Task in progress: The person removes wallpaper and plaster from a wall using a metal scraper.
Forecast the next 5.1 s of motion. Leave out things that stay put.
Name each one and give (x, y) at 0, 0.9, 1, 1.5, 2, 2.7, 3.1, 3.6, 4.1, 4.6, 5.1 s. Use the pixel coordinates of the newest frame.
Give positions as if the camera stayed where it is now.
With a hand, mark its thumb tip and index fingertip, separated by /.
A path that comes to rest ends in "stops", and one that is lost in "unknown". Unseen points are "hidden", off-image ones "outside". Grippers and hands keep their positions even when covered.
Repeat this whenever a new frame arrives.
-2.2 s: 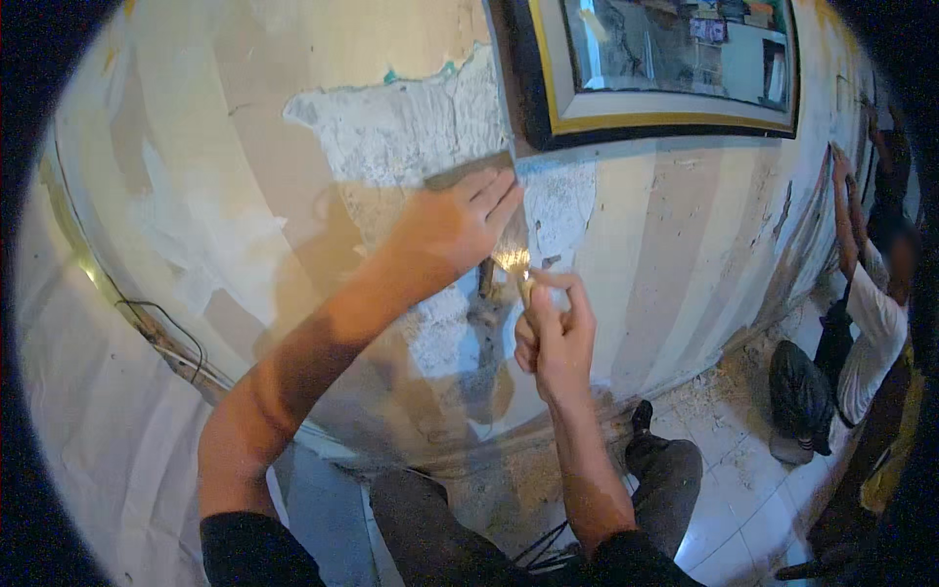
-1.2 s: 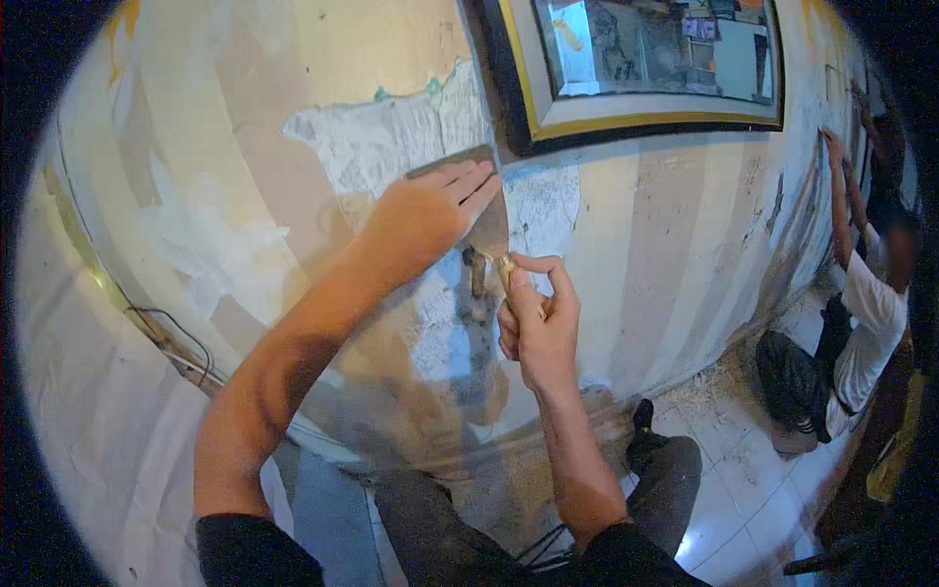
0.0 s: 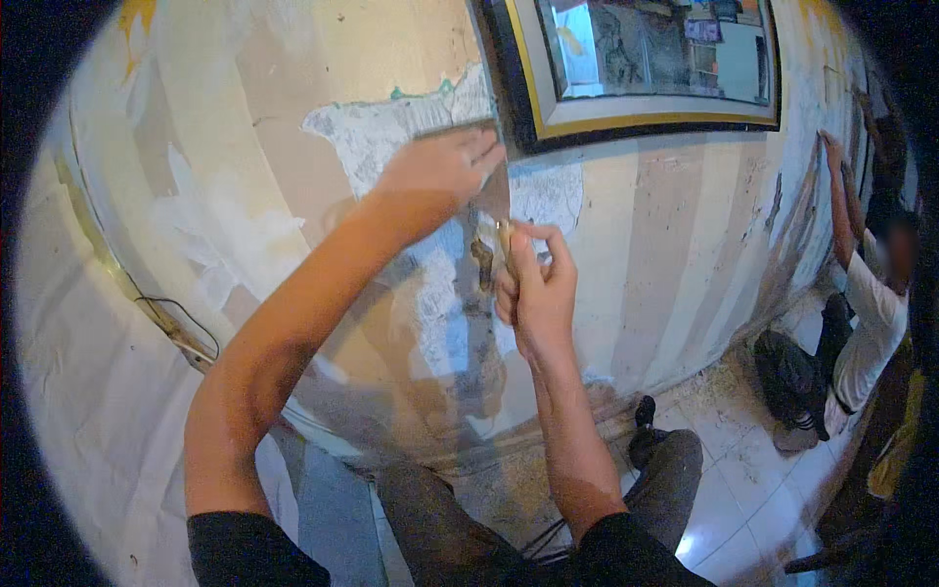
metal scraper with wooden handle: (493, 201) (492, 183) (494, 186) (497, 181) (499, 176) (496, 155) (504, 291) (545, 412) (537, 419) (539, 415) (512, 253)
left hand: (465, 172)/(490, 146) (466, 155)/(504, 127) (464, 162)/(500, 136) (469, 149)/(504, 118) (460, 145)/(494, 110) (467, 120)/(491, 90) (463, 255)/(484, 185) (474, 108)/(485, 55) (458, 268)/(499, 245) (480, 298)/(509, 271) (488, 249)/(509, 214)
right hand: (514, 232)/(507, 232) (514, 217)/(508, 217) (516, 219)/(510, 219) (518, 211)/(514, 211) (524, 204)/(517, 205) (515, 182)/(510, 182) (547, 321)/(542, 307) (571, 432)/(575, 422) (560, 436)/(562, 429) (564, 434)/(565, 427) (534, 295)/(530, 287)

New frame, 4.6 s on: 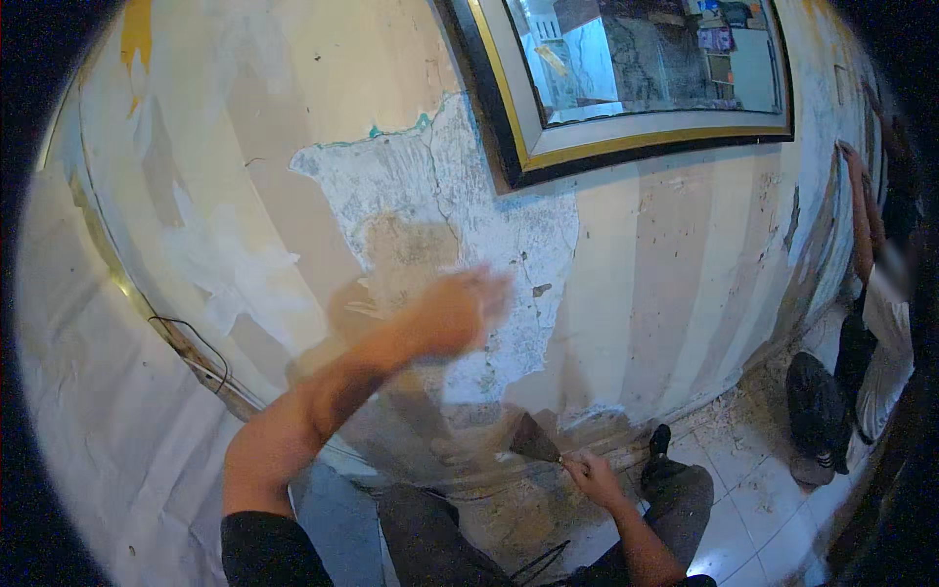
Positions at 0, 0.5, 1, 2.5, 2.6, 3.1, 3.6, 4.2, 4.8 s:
metal scraper with wooden handle: (543, 446) (505, 289) (512, 287) (506, 276) (505, 286) (505, 272) (508, 250) (504, 249) (502, 227)
left hand: (477, 332)/(507, 304) (478, 285)/(500, 249) (479, 279)/(508, 240) (476, 270)/(502, 233) (478, 267)/(507, 231) (476, 247)/(507, 210) (476, 231)/(512, 193) (472, 221)/(503, 186) (471, 214)/(501, 179)
right hand: (567, 466)/(569, 459) (527, 332)/(525, 323) (535, 324)/(533, 316) (526, 322)/(526, 316) (523, 321)/(522, 314) (529, 302)/(528, 296) (532, 281)/(531, 276) (524, 278)/(523, 274) (531, 262)/(526, 257)

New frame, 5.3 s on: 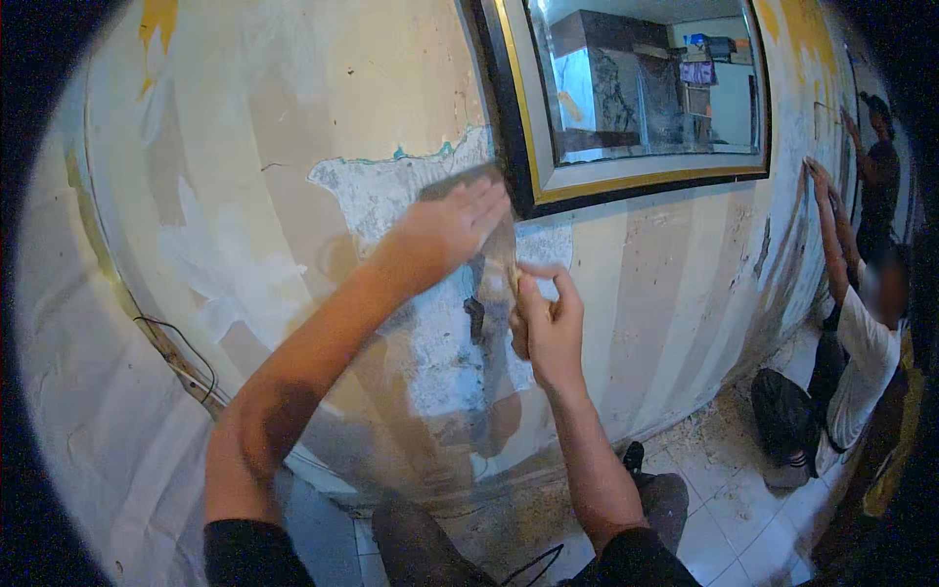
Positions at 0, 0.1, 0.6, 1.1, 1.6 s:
metal scraper with wooden handle: (502, 248) (500, 235) (505, 212) (499, 360) (549, 493)
left hand: (471, 229)/(502, 196) (472, 223)/(497, 189) (471, 203)/(499, 172) (442, 335)/(457, 306) (480, 186)/(488, 123)
right hand: (523, 276)/(519, 275) (523, 272)/(518, 273) (527, 251)/(522, 251) (540, 381)/(535, 374) (560, 495)/(561, 485)

